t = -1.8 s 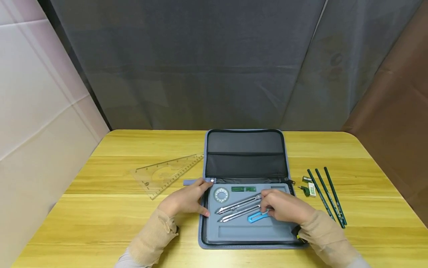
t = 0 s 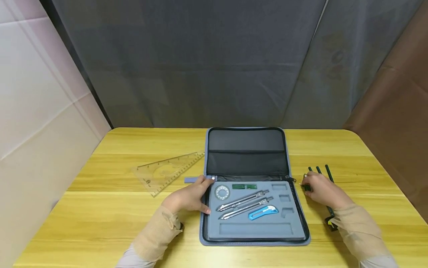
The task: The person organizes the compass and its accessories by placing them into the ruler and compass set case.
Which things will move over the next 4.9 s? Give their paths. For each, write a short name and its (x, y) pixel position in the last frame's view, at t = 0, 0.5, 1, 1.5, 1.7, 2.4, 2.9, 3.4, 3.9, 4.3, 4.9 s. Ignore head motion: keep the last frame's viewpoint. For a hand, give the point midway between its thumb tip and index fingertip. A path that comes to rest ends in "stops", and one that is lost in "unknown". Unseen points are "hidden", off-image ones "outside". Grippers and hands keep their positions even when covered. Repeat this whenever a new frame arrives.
small green compass attachment: (306, 188) (306, 187) (306, 186) (302, 191) (301, 193) (292, 207) (286, 212) stops
right hand: (293, 188) (293, 187) (293, 186) (290, 190) (289, 193) (282, 205) (282, 211) (279, 211) stops

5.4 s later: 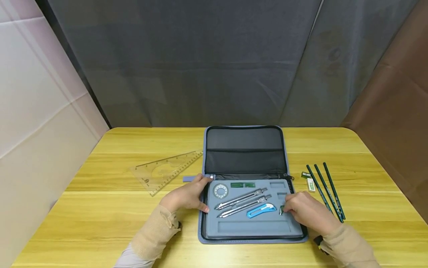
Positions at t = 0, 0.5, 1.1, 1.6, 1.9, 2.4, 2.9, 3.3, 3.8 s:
right hand: (277, 208) (281, 210) (278, 210) (282, 206) (281, 206) (281, 199) (289, 178) (293, 172) (291, 171)

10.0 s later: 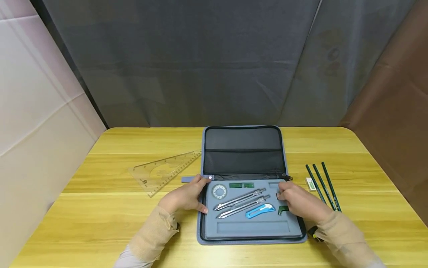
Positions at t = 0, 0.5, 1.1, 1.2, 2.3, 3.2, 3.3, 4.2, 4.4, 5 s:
white eraser with green label: (311, 184) (311, 184) (311, 184) (311, 184) (311, 182) (309, 181) (308, 181) (302, 181) (298, 182) (291, 183)
right hand: (271, 197) (272, 196) (270, 193) (273, 190) (298, 182) (298, 182) (298, 182) (290, 180) (287, 181) (281, 183)

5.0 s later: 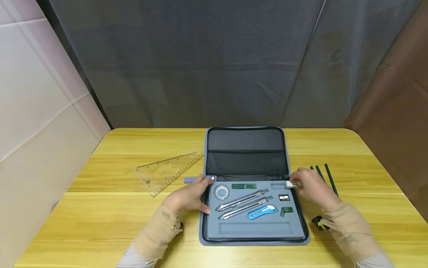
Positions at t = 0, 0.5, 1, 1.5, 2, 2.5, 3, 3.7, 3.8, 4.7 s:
white eraser with green label: (294, 184) (288, 185) (283, 185) (280, 185) stops
right hand: (284, 184) (279, 185) (275, 185) (273, 185) stops

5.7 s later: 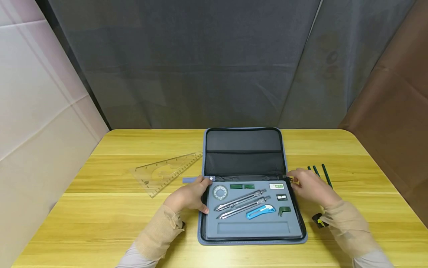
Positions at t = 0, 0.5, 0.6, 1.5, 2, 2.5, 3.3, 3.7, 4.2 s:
dark green pencil: (319, 191) (319, 191) (319, 191) (319, 191) (319, 191) (319, 190) (312, 187) (302, 184) (286, 191)
right hand: (279, 179) (291, 178) (293, 178) (303, 185) (306, 185) (306, 185) (299, 182) (291, 181) (275, 188)

